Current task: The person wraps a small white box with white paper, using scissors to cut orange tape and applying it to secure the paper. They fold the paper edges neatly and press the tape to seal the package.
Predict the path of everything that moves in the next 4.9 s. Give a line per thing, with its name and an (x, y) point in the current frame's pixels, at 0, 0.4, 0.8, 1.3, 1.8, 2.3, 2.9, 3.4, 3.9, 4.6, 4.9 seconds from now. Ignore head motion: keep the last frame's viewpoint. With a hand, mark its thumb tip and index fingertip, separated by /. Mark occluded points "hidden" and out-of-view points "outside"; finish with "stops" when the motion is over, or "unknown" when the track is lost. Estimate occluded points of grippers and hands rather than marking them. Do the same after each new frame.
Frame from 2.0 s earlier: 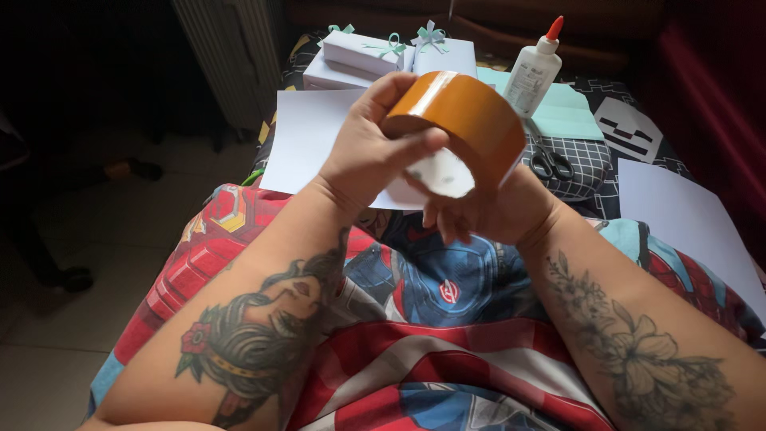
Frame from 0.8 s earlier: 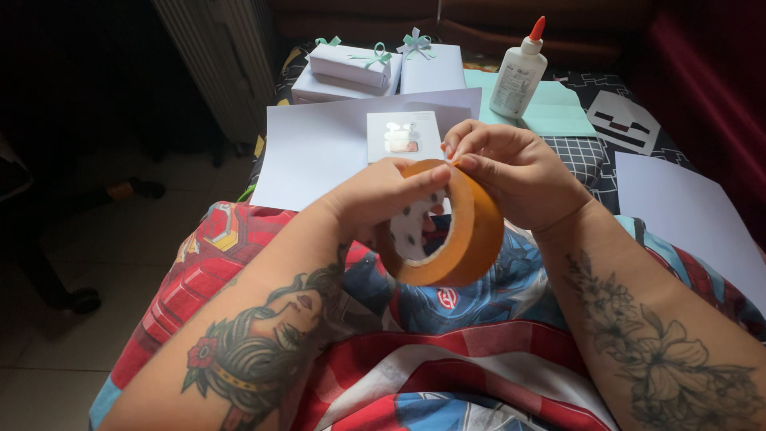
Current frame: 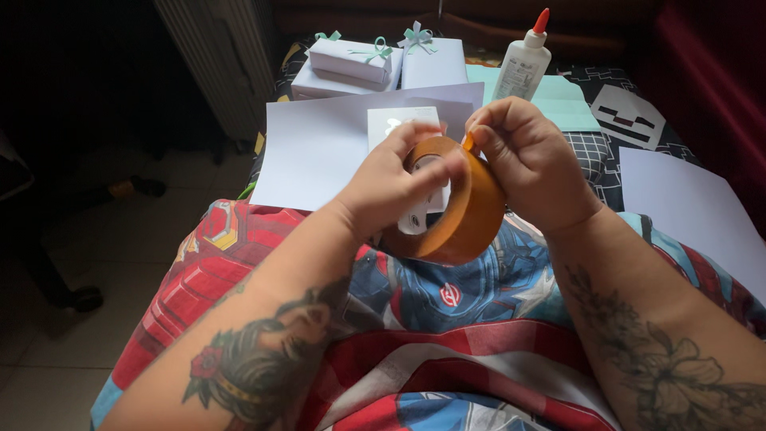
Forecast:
orange tape roll: (442, 201) (451, 242) (444, 253) (448, 271) (438, 266) (442, 264) (421, 240) (432, 247) (437, 254) (429, 253) (426, 256)
black-handled scissors: (532, 152) (532, 152) (532, 152) (532, 152) (532, 152) (532, 152) (532, 152) (532, 152) (532, 152) (537, 170) (548, 191)
left hand: (462, 165)/(455, 136) (486, 226)/(445, 177) (477, 227)/(431, 207) (473, 237)/(437, 238) (468, 204)/(450, 204) (459, 189)/(458, 188) (437, 156)/(438, 149) (445, 166)/(445, 160) (444, 174)/(448, 173) stops
right hand: (481, 134)/(476, 131) (455, 170)/(453, 169) (457, 175)/(455, 174) (454, 186)/(453, 183) (452, 179)/(449, 170) (498, 135)/(495, 141) (447, 211)/(432, 196) (443, 222)/(432, 204) (456, 225)/(442, 208) (547, 188)/(567, 191) (560, 196)/(557, 189)

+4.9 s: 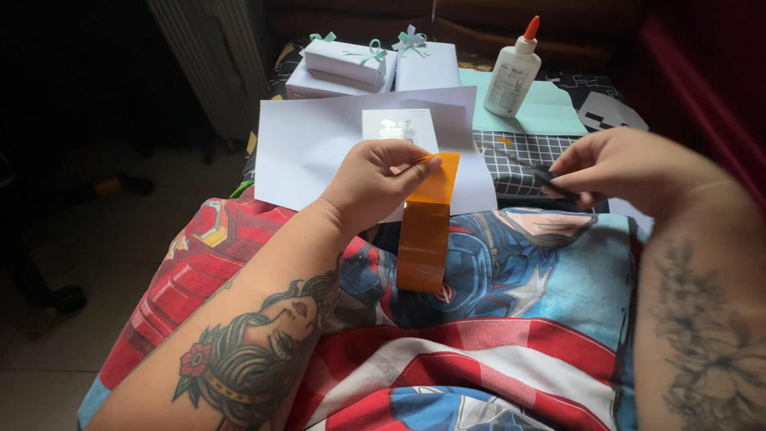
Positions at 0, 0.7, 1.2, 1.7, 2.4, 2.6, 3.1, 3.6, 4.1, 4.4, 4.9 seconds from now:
orange tape roll: (424, 245) (426, 248) (425, 250) (425, 250) (426, 251) (428, 251) (420, 247) (420, 247) (418, 249) (412, 242) (428, 271)
black-handled scissors: (545, 180) (506, 206) (497, 205) (497, 207) (482, 204) (483, 205) (566, 167) (510, 152) (516, 159) stops
small piece of orange tape: hidden hidden hidden hidden hidden hidden (429, 153) (436, 153) (429, 152) (410, 142) (409, 84)
left hand: (437, 165)/(442, 167) (440, 167)/(444, 168) (440, 167)/(445, 169) (440, 169)/(444, 169) (443, 169)/(446, 170) (444, 171)/(447, 172) (424, 135)/(435, 147) (428, 132)/(442, 145) (422, 130)/(433, 148) (394, 105)/(414, 141) (372, 14)/(417, 80)
right hand: (556, 188)/(554, 181) (531, 220)/(519, 203) (523, 216)/(515, 210) (522, 217)/(524, 210) (500, 221)/(502, 209) (498, 220)/(502, 211) (560, 166)/(558, 166) (518, 164)/(533, 163) (434, 256)/(436, 264) (402, 251)/(407, 251) (417, 211)/(425, 214)

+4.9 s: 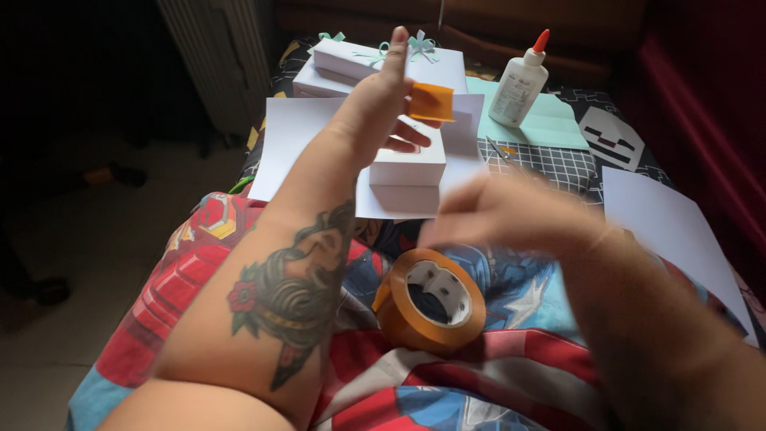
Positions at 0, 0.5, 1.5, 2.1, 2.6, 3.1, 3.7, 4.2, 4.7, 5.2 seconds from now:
small piece of orange tape: (431, 103) (439, 113) (454, 107) (462, 122) (460, 128) (462, 134) (452, 130) (462, 138) (459, 134) (453, 134)
left hand: (401, 32)/(437, 99) (413, 49)/(443, 103) (449, 88)/(454, 101) (459, 104)/(462, 110) (434, 100)/(434, 120) (450, 121)/(452, 115) (441, 111)/(449, 106) (454, 121)/(458, 117) (444, 100)/(449, 114) (442, 120)/(446, 108)
right hand: (435, 236)/(441, 237) (450, 103)/(448, 99) (473, 93)/(464, 80) (476, 101)/(473, 102) (468, 111)/(467, 117) (467, 118)/(467, 122) (491, 98)/(484, 102) (470, 125)/(468, 122) (466, 126)/(468, 117) (459, 129)/(462, 122)

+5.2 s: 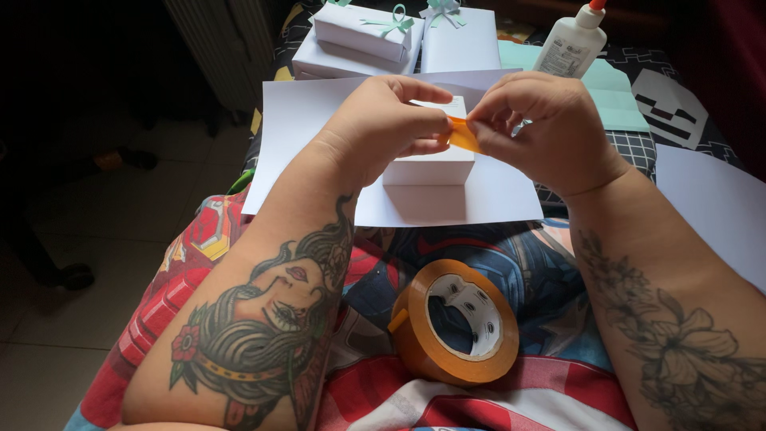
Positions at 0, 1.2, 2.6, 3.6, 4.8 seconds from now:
small piece of orange tape: (462, 134) (454, 130) (466, 117) stops
left hand: (449, 120)/(454, 103) (441, 111)/(432, 98) (455, 103)/(448, 53) (450, 116)/(434, 75) (449, 113)/(432, 58)
right hand: (469, 128)/(472, 120) (461, 122)/(466, 107) (490, 93)/(479, 88) (474, 111)/(470, 111) (478, 106)/(473, 76)

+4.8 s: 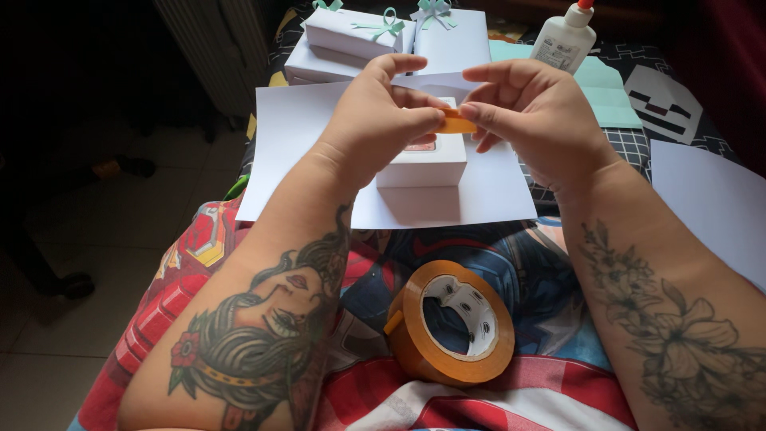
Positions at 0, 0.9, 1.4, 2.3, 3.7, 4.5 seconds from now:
small piece of orange tape: (456, 122) (457, 131) (450, 126) (444, 126) (450, 131) (439, 138)
left hand: (441, 116)/(423, 62) (445, 122)/(432, 67) (441, 101)/(416, 87) (428, 118)/(407, 83) (432, 133)/(415, 71) (436, 115)/(429, 110)
right hand: (468, 109)/(464, 79) (466, 122)/(460, 117) (464, 129)/(463, 117) (457, 134)/(467, 84) (469, 116)/(464, 111) (456, 136)/(450, 134)

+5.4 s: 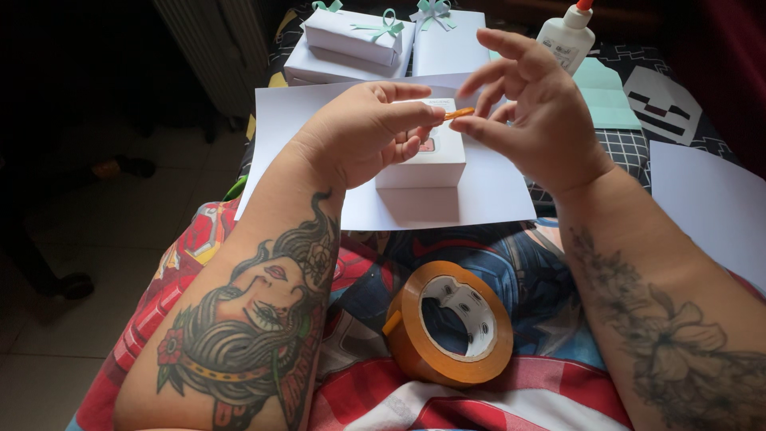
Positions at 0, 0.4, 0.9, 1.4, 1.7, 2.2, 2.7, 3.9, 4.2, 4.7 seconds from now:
small piece of orange tape: (457, 114) (454, 111) (457, 86) (463, 100) (454, 111) (453, 117) (464, 110) (463, 122) stops
left hand: (438, 111)/(433, 96) (449, 111)/(429, 66) (447, 95)/(422, 62) (415, 80)/(383, 44) (267, 99)/(246, 108) (276, 113)/(258, 123) (249, 44)/(252, 70) (465, 141)/(446, 99) (465, 142)/(448, 98) (468, 142)/(458, 102)
right hand: (463, 129)/(480, 48) (473, 104)/(466, 76) (512, 72)/(505, 68) (472, 96)/(460, 101) (460, 105)/(448, 112) (461, 108)/(451, 116) (469, 106)/(464, 111) (469, 113)/(477, 113) stops

